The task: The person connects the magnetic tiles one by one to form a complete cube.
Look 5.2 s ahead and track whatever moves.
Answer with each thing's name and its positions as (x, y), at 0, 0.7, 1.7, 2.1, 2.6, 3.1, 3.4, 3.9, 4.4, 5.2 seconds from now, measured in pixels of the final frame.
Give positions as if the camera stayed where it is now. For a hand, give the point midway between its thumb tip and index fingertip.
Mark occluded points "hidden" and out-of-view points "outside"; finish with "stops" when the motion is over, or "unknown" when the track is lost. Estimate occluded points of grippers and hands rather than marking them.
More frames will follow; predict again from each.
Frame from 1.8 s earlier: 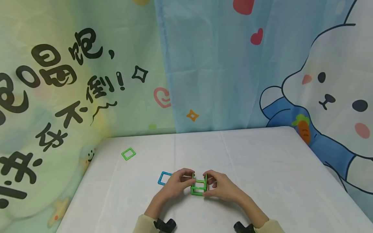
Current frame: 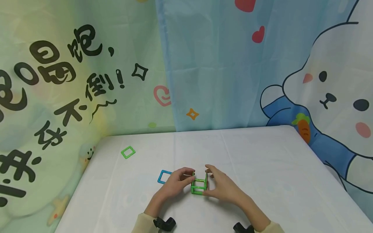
green square magnetic tile: (128, 152) (128, 152) (128, 152) (128, 152) (128, 151) (128, 151) (127, 153) (131, 153) (152, 151) (185, 158)
left hand: (206, 170) (193, 163) (142, 150) (141, 151) (141, 150) (141, 150) (141, 151) (144, 148) (163, 146) (193, 152)

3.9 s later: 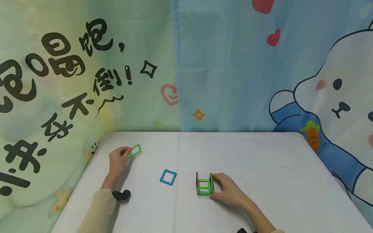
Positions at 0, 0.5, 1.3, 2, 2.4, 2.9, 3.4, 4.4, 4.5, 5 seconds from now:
green square magnetic tile: (135, 151) (156, 150) (190, 159) (202, 168) (205, 171) (206, 173) (205, 175) (204, 176) (203, 176) (201, 178)
left hand: (148, 146) (167, 146) (198, 153) (210, 161) (213, 164) (214, 165) (213, 166) (210, 167) (209, 169) (209, 174)
right hand: (220, 180) (220, 178) (219, 179) (219, 179) (219, 179) (219, 179) (220, 180) (220, 178) (221, 177) (224, 174)

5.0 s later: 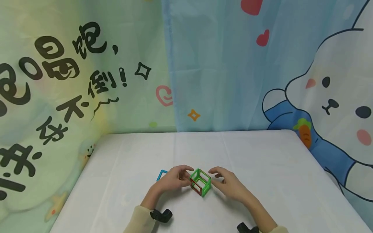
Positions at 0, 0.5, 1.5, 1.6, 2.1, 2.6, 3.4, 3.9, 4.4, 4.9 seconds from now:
green square magnetic tile: (196, 177) (193, 181) (199, 190) (200, 190) (200, 190) (200, 190) hidden hidden hidden hidden
left hand: (204, 173) (205, 175) (205, 172) (205, 171) (208, 174) (208, 174) (200, 167) (181, 164) (178, 172) (178, 172)
right hand: (219, 172) (215, 176) (215, 179) (215, 179) (214, 178) (214, 173) (214, 177) stops

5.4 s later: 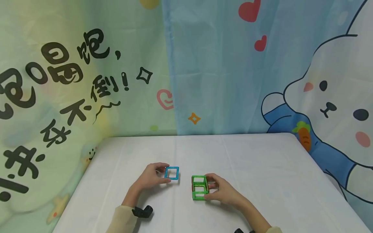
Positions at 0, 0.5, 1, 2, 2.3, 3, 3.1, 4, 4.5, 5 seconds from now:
blue square magnetic tile: (172, 173) (182, 175) (192, 175) (199, 182) (199, 183) stops
left hand: (184, 170) (193, 171) (202, 172) (209, 178) stops

